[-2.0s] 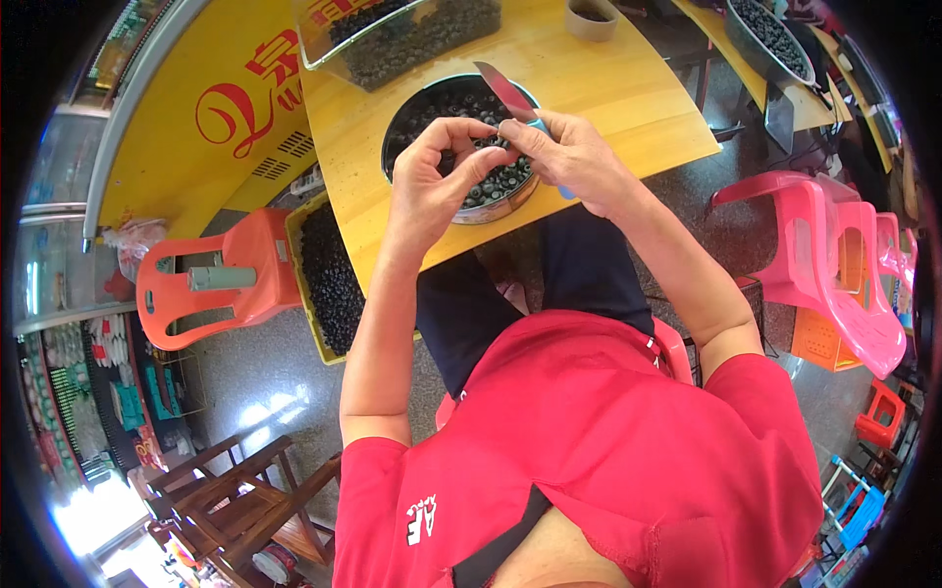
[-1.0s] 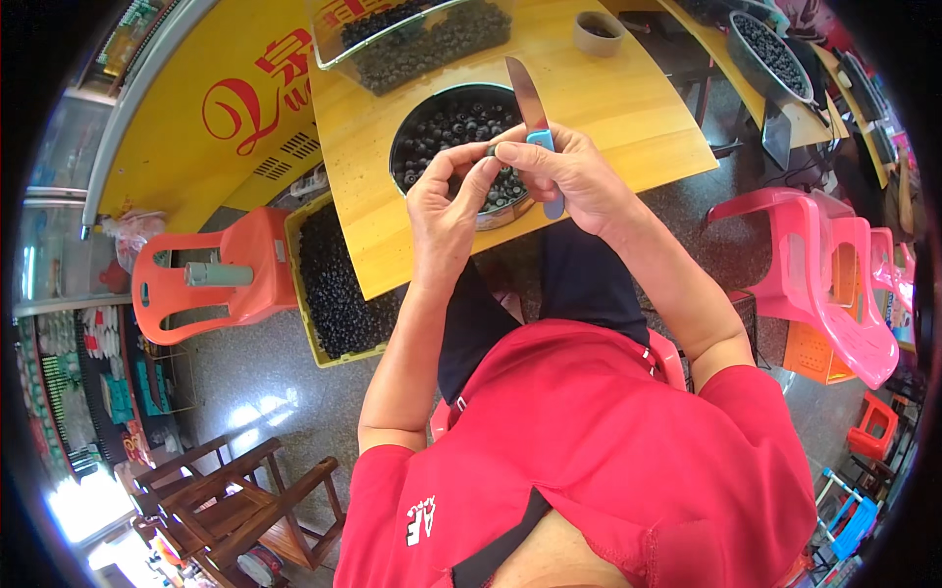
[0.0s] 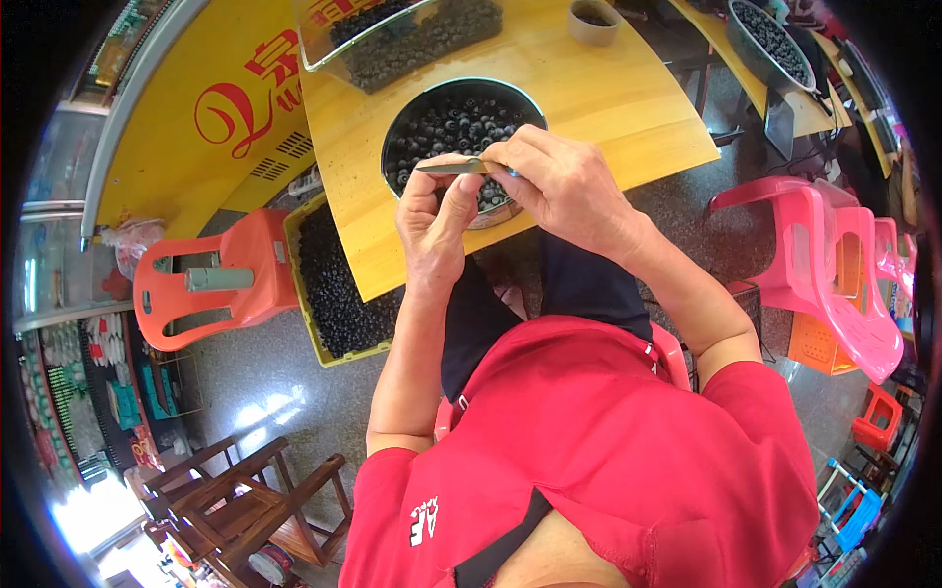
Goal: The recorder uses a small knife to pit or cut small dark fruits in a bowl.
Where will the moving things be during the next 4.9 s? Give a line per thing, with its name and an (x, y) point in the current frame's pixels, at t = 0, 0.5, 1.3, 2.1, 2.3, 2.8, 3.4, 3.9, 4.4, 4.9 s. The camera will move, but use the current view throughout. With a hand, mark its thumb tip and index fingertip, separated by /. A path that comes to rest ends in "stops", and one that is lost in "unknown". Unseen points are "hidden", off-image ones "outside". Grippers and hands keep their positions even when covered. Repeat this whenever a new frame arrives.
small knife with blue handle: (486, 168) (494, 147) (550, 112) (541, 124) (539, 122) (532, 130) (511, 128) (490, 157) (495, 130) (500, 146)
small dark round fruit: hidden hidden hidden (497, 142) (489, 146) (485, 158) (475, 157) (468, 159) (458, 166) (469, 179)
left hand: (470, 177)/(467, 162) (462, 191)/(460, 173) (418, 135)/(441, 159) (488, 148)/(490, 138) (494, 159)/(488, 140) (500, 171)/(492, 157) (473, 169)/(471, 158) (464, 163)/(466, 152) (453, 178)/(453, 162) (471, 193)/(468, 172)
right hand: (502, 172)/(497, 157) (481, 174)/(487, 160) (532, 122)/(522, 135) (516, 132)/(510, 137) (513, 134)/(507, 136) (503, 144)/(498, 142) (498, 150)/(499, 148) (507, 160)/(502, 149) (503, 152)/(503, 140) (479, 154)/(467, 166)

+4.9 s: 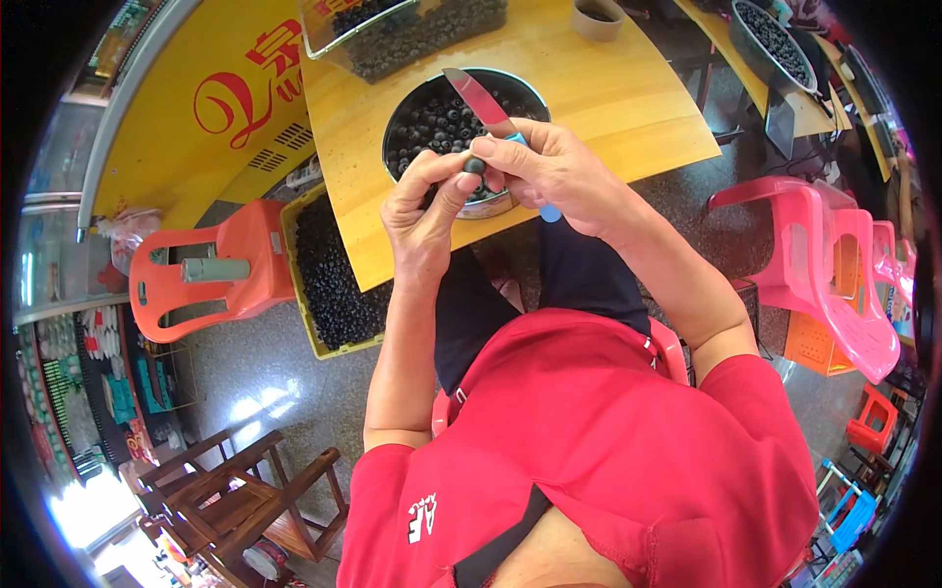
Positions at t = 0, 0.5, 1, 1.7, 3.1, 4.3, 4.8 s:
small knife with blue handle: (506, 134) (486, 156) (512, 127) (599, 110) (592, 152) (568, 134) (539, 125)
left hand: (475, 181)/(472, 160) (463, 169)/(461, 156) (456, 167)/(458, 152) (410, 194)/(432, 204) (458, 160)/(457, 149) (463, 165)/(458, 156) (489, 162)/(485, 144)
right hand: (485, 141)/(472, 153) (501, 163)/(500, 150) (510, 138)/(512, 127) (583, 117)/(569, 115) (584, 161)/(572, 160) (560, 149)/(547, 148) (520, 138)/(510, 139)

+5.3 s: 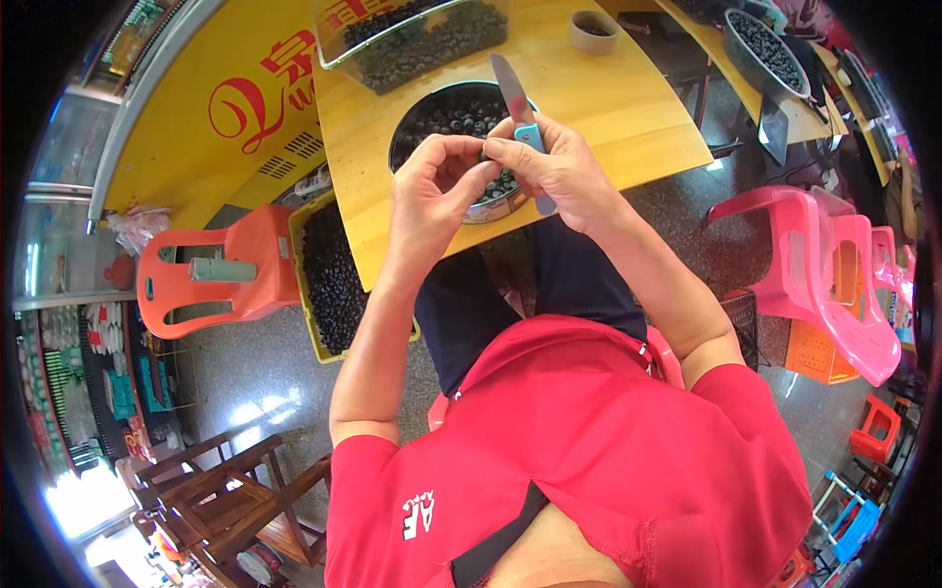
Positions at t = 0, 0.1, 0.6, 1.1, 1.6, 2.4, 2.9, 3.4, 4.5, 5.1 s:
small knife with blue handle: (525, 126) (524, 126) (510, 129) (493, 156) (489, 154) (504, 134) (558, 116) (546, 122) (527, 115) (517, 146)
small dark round fruit: (484, 154) (485, 155) (477, 160) (469, 154) (465, 159) (476, 167) hidden hidden hidden hidden
small dark round fruit: hidden hidden hidden hidden hidden hidden hidden (497, 144) (498, 141) (478, 142)
left hand: (494, 168)/(485, 154) (493, 169)/(484, 155) (478, 171)/(477, 155) (463, 162)/(462, 152) (460, 166)/(462, 157) (474, 176)/(474, 161) (460, 126)/(457, 126) (505, 152)/(486, 143) (496, 147)/(496, 137) (477, 148)/(481, 137)
right hand: (495, 143)/(494, 140) (495, 143)/(492, 139) (485, 144)/(478, 141) (497, 165)/(499, 155) (507, 157)/(504, 145) (485, 149)/(484, 156) (533, 124)/(532, 129) (523, 132)/(521, 141) (504, 130)/(501, 137) (508, 152)/(507, 142)

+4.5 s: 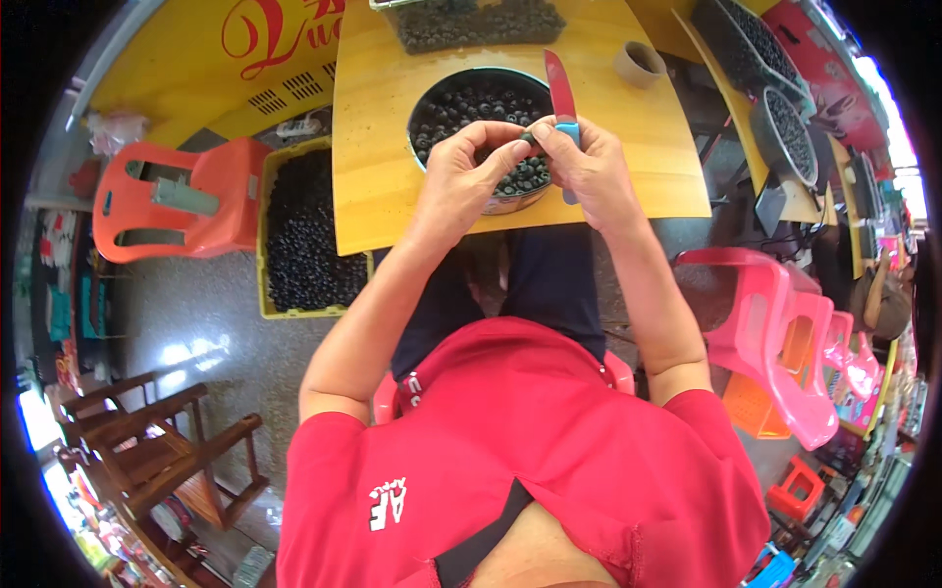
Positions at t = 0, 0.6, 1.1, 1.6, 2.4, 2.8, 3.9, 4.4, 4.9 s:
small knife with blue handle: (565, 123) (545, 150) (540, 142) (558, 126) (554, 121) (527, 138) (565, 114) (602, 132) (591, 129)
small dark round fruit: (528, 138) (511, 133) (515, 139) (516, 135) (511, 139) (506, 129) (496, 115) hidden hidden
left hand: (526, 144)/(526, 134) (509, 139)/(514, 129) (514, 147)/(515, 140) (514, 146)/(517, 133) (508, 147)/(504, 134) (500, 138)/(497, 130) (487, 113)/(493, 110) (511, 166)/(506, 156) (486, 159)/(481, 147)
right hand: (539, 130)/(531, 136) (533, 152)/(535, 142) (541, 148)/(540, 134) (532, 135)/(531, 136) (529, 127)/(526, 130) (529, 149)/(534, 140) (543, 108)/(530, 131) (582, 124)/(568, 142) unknown

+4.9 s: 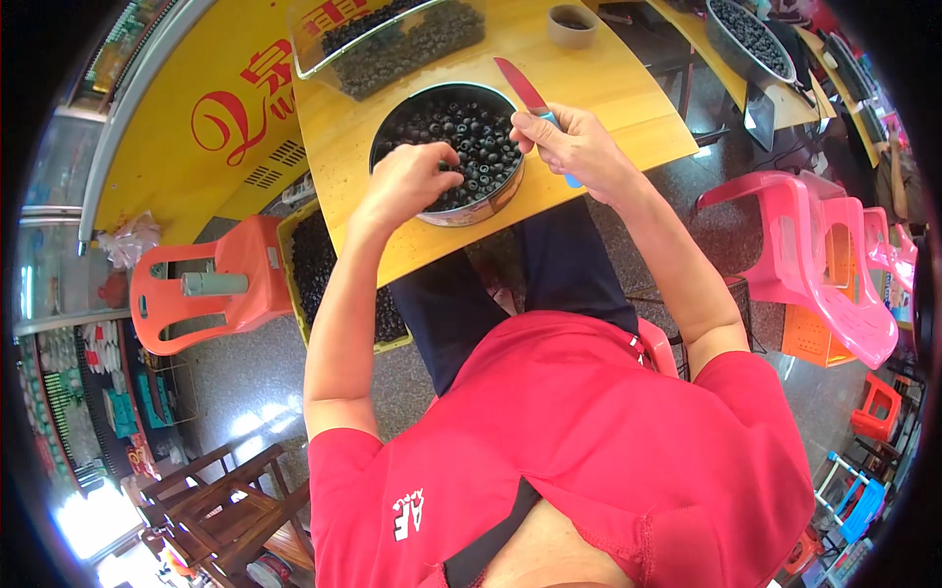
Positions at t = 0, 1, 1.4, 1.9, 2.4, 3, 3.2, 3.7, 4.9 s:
small knife with blue handle: (530, 112) (505, 116) (500, 112) (470, 142) (486, 133) (483, 130) (469, 133) (460, 146) (525, 118)
small dark round fruit: hidden (465, 141) (464, 139) (451, 142) (457, 150) (452, 154) (445, 146) (445, 151) hidden
left hand: (456, 174)/(450, 163) (459, 147)/(456, 141) (461, 146)/(463, 138) (448, 144)/(447, 149) (449, 155)/(449, 148) (451, 163)/(444, 149) (444, 154)/(439, 144) (443, 155)/(439, 149) (470, 144)/(460, 143)

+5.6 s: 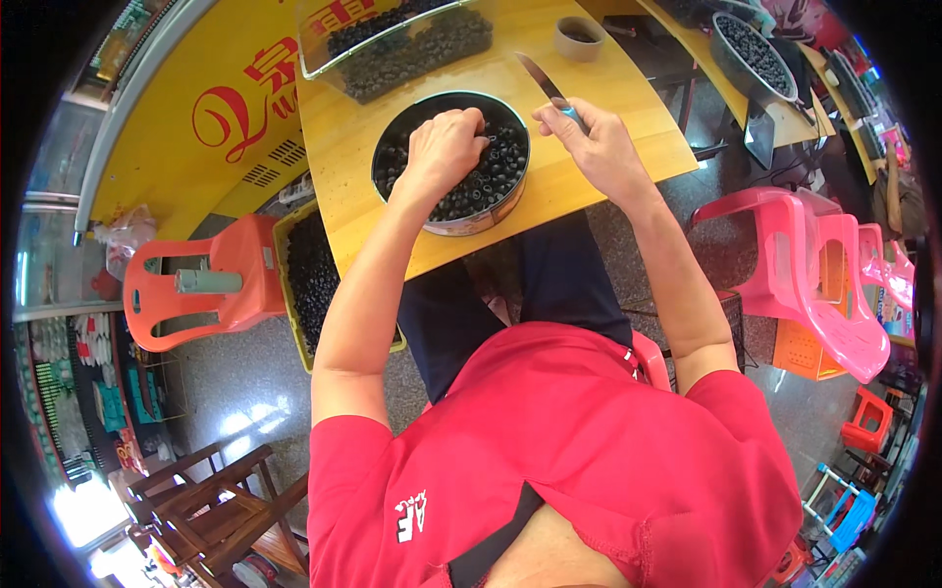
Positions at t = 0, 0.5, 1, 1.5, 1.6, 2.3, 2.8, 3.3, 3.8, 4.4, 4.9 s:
small knife with blue handle: (564, 106) (516, 122) (508, 128) (504, 129) (502, 130) (483, 142) (491, 141) (547, 113) (569, 118) (555, 129) (490, 145)
small dark round fruit: hidden (473, 149) (465, 162) (464, 155) (462, 157) (454, 169) (452, 166) hidden hidden hidden hidden
left hand: (485, 140)/(476, 129) (484, 156)/(474, 142) (476, 164)/(467, 155) (456, 162)/(459, 153) (455, 163)/(458, 154) (444, 171)/(449, 164) (450, 175)/(446, 160) (256, 262)/(272, 252) (328, 208)/(330, 198) (432, 176)/(426, 163) (455, 170)/(443, 152)
right hand: (547, 112)/(542, 116) (487, 135)/(486, 138) (478, 146)/(479, 146) (480, 139)/(477, 146) (479, 142)/(477, 150) (494, 153)/(493, 144) (468, 148)/(463, 164) (529, 114)/(520, 132) (553, 116)/(543, 130) (538, 131)/(528, 145) (468, 150)/(460, 164)

